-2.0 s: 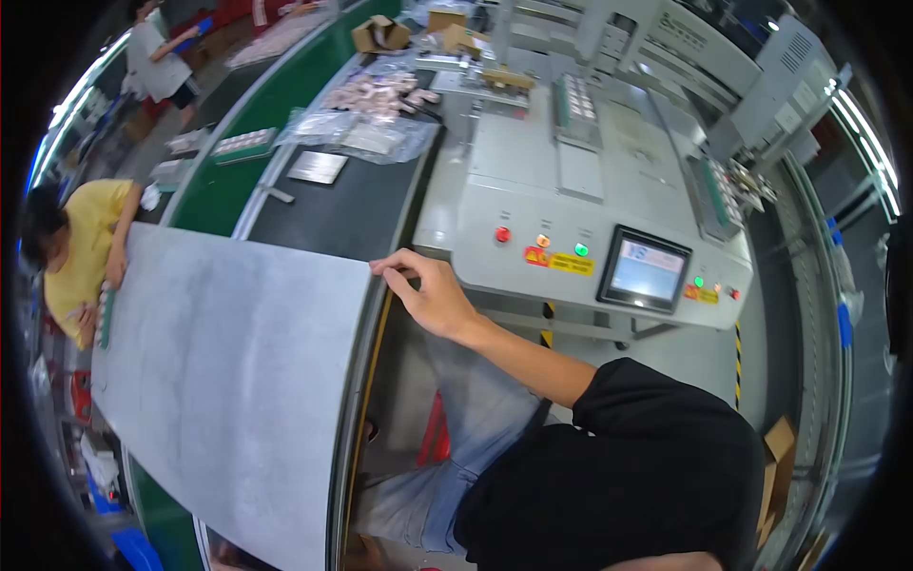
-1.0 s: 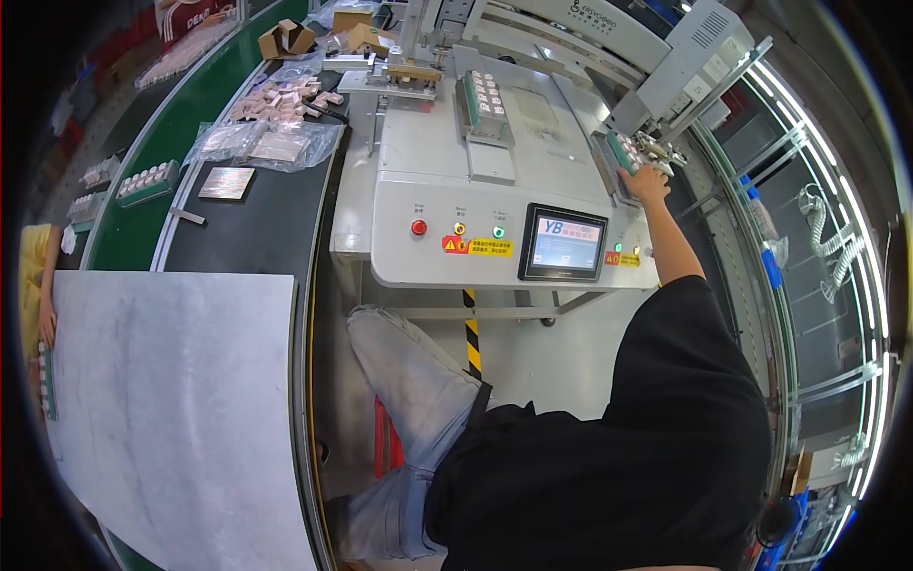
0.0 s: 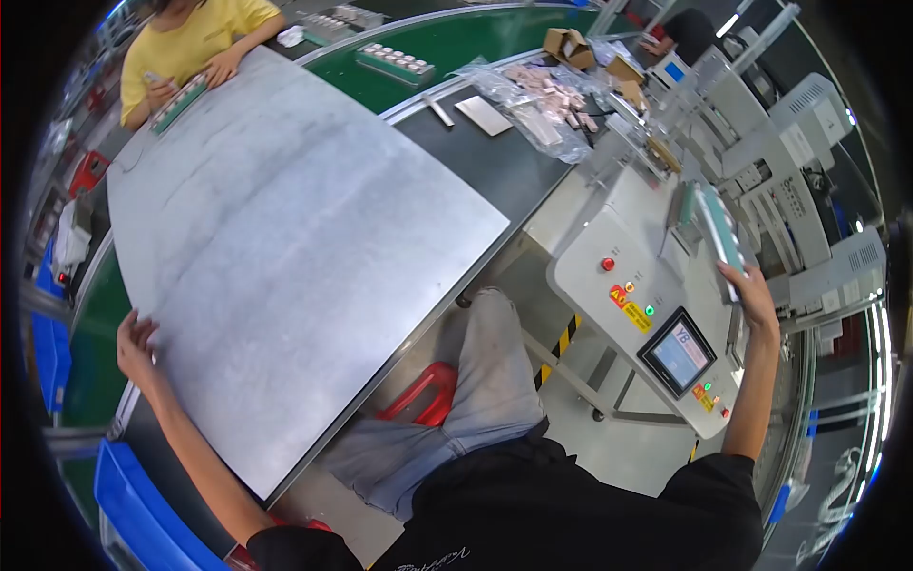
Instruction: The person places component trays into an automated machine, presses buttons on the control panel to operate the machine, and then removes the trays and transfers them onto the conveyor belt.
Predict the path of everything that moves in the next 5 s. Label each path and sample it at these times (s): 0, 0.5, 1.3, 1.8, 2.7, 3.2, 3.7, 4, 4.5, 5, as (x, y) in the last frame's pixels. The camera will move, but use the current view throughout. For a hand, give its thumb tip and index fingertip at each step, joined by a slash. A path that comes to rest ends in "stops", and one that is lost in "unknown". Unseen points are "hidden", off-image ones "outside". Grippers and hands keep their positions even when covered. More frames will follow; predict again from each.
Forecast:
green tray of white components: (719, 236) (240, 248) (182, 302) (184, 304) (153, 313) (104, 318) (113, 316) (110, 320) (92, 369) (92, 369)
left hand: (126, 324)/(134, 310) (165, 308)/(210, 292) (135, 318)/(177, 290) (134, 318)/(177, 291) (137, 285)/(151, 288) (113, 299)/(108, 313) (119, 303)/(105, 326) (114, 304)/(92, 328) (158, 297)/(134, 311) (155, 305)/(138, 315)
right hand: (720, 268)/(723, 270) (275, 283)/(297, 235) (198, 239)/(196, 277) (193, 250)/(205, 278) (198, 248)/(210, 276) (196, 249)/(212, 278) (193, 254)/(212, 281) (193, 256)/(211, 282) (193, 262)/(209, 284) (194, 270)/(208, 287)

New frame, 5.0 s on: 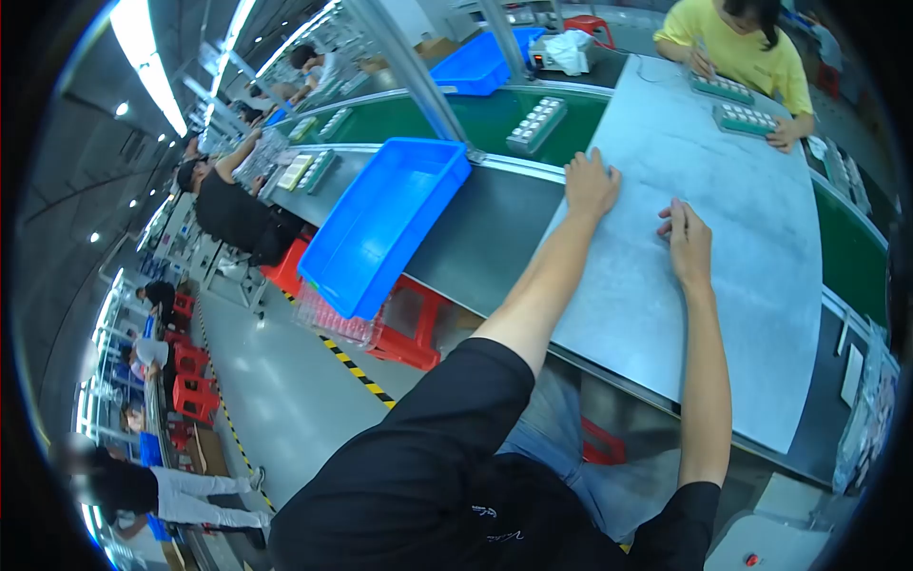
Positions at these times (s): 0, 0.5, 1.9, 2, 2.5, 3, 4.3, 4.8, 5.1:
green tray of white components: hidden hidden hidden hidden hidden hidden (747, 328) (547, 125) (548, 118)
left hand: (612, 169)/(593, 154) (610, 168)/(592, 156) (623, 174)/(625, 174) (623, 175)/(625, 175) (615, 168)/(619, 167) (617, 168)/(619, 167) (745, 340)/(749, 344) (561, 123)/(558, 129) (562, 117)/(551, 121)
right hand: (675, 201)/(664, 218) (671, 202)/(662, 219) (726, 215)/(710, 226) (723, 215)/(710, 225) (818, 368)/(811, 367) unknown

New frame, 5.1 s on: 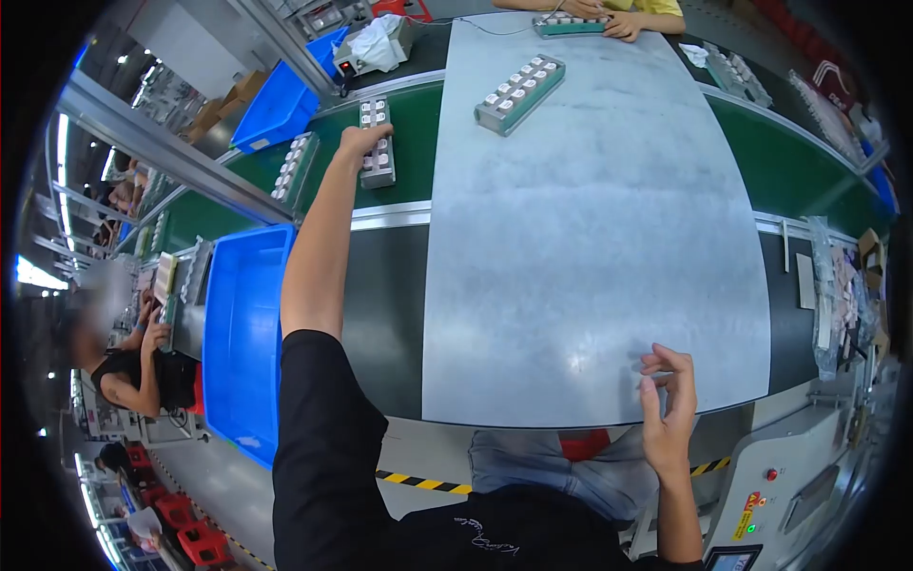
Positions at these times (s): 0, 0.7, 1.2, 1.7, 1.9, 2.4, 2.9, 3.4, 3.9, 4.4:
green tray of white components: (375, 141) (358, 128) (335, 182) stops
green tray of white components: (519, 94) (519, 94) (520, 96) (548, 123) (591, 193) (605, 207) (814, 444) hidden hidden hidden
left hand: (391, 132)/(380, 140) (390, 135)/(354, 123) (477, 157)/(438, 144) (475, 155)/(444, 143) (475, 155)/(446, 144) (476, 154)/(450, 142) (460, 139)/(439, 130) (474, 143)/(441, 137) stops
right hand: (646, 382)/(655, 348) (476, 125)/(475, 101) (526, 136)/(531, 107) (565, 165)/(584, 135) (604, 234)/(628, 195) (602, 248)/(636, 215) (786, 480)/(795, 460) unknown

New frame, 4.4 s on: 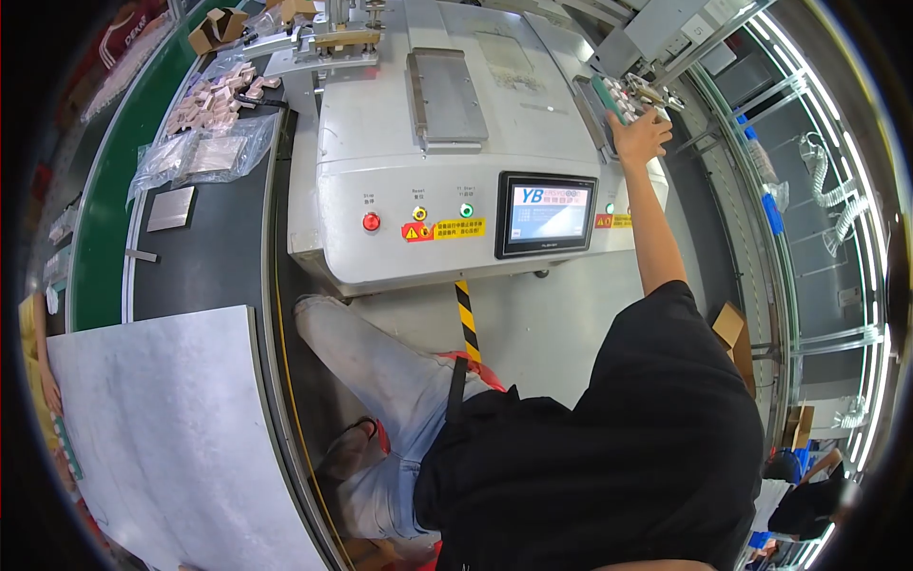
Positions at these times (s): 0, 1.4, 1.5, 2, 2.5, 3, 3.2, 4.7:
right hand: (614, 113)/(648, 110) (231, 246)/(232, 239) (179, 301)/(175, 285) (160, 362)/(147, 327) (161, 360)/(148, 328) (161, 361)/(148, 330) (161, 362)/(148, 331) (322, 367)/(314, 319)

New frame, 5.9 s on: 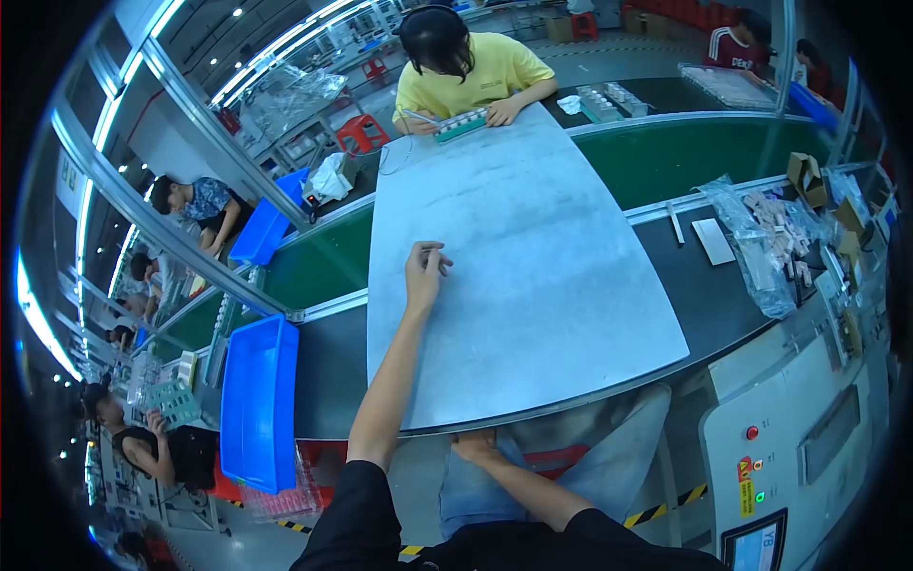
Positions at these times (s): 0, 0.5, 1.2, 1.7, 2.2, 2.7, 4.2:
green tray of white components: (461, 126) (461, 126) (461, 126) (461, 126) (461, 126) (461, 126) (543, 283)
left hand: (438, 249)/(444, 247) (425, 257)/(433, 256) (423, 263)/(433, 268) (423, 264)/(432, 275) (421, 258)/(432, 275) (420, 257)/(432, 275) (499, 301)/(501, 264)
right hand: (449, 437)/(456, 421) (519, 431)/(521, 428) (552, 445)/(551, 446) (544, 437)/(539, 439) (577, 283)/(564, 292) (611, 205)/(606, 210) (553, 234)/(557, 228)

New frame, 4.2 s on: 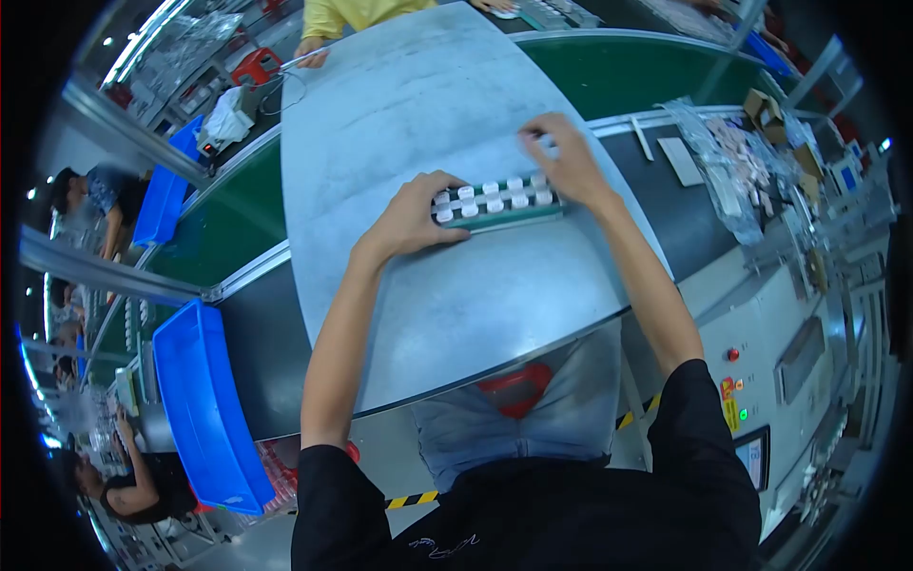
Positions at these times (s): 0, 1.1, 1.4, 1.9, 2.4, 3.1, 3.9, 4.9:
green tray of white components: (496, 203) (813, 332) (820, 373) (812, 355) stops
left hand: (461, 234)/(457, 187) (383, 177)/(396, 162) (374, 179)/(391, 162) (371, 176)/(390, 162) (370, 176)/(391, 162) (367, 175)/(389, 160) (370, 176)/(388, 160) (385, 180)/(388, 199)
right hand: (525, 148)/(527, 140) (793, 357)/(823, 349) (806, 380)/(838, 391) (810, 343)/(834, 365) (792, 381)/(830, 372) (720, 423)/(747, 421) (690, 242)/(704, 237) (640, 205)/(649, 206)

